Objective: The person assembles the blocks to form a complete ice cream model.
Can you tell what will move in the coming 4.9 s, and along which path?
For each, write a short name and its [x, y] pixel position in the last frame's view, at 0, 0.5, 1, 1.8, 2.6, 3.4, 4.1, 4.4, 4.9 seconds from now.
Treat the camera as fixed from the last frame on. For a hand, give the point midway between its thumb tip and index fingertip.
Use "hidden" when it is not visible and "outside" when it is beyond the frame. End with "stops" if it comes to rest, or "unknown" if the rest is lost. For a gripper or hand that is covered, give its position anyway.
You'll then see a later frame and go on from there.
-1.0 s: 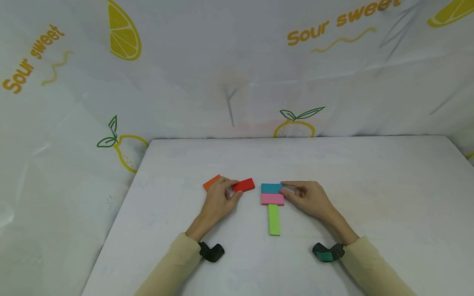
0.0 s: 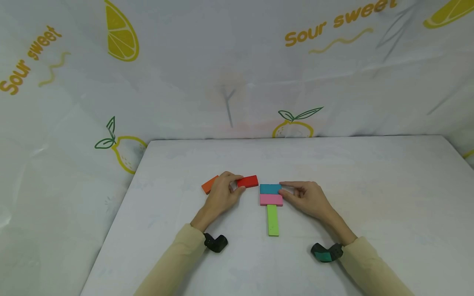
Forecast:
red rectangular block: [247, 182] [250, 181] [251, 180] [258, 179] [262, 179] [264, 179] [268, 179] stops
left hand: [249, 184] [252, 182] [254, 181] [260, 180] [264, 180] [260, 179] [264, 179] stops

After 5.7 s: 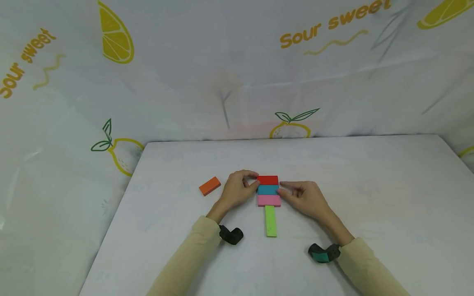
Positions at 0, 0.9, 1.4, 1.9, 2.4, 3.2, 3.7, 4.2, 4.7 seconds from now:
left hand: [264, 180] [265, 180] [265, 180] [264, 180] [255, 180] [220, 183] [212, 187] [209, 190] [215, 190]

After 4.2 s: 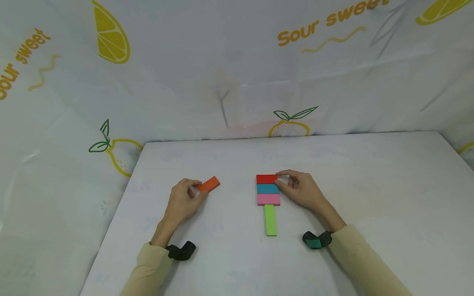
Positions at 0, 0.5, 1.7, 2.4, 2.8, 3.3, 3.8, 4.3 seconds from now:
orange rectangular block: [210, 185] [214, 185] [227, 179] [235, 177] [240, 176] [244, 175] [246, 173] [250, 171]
left hand: [209, 190] [214, 189] [227, 183] [236, 181] [240, 179] [244, 177] [247, 175] [250, 173]

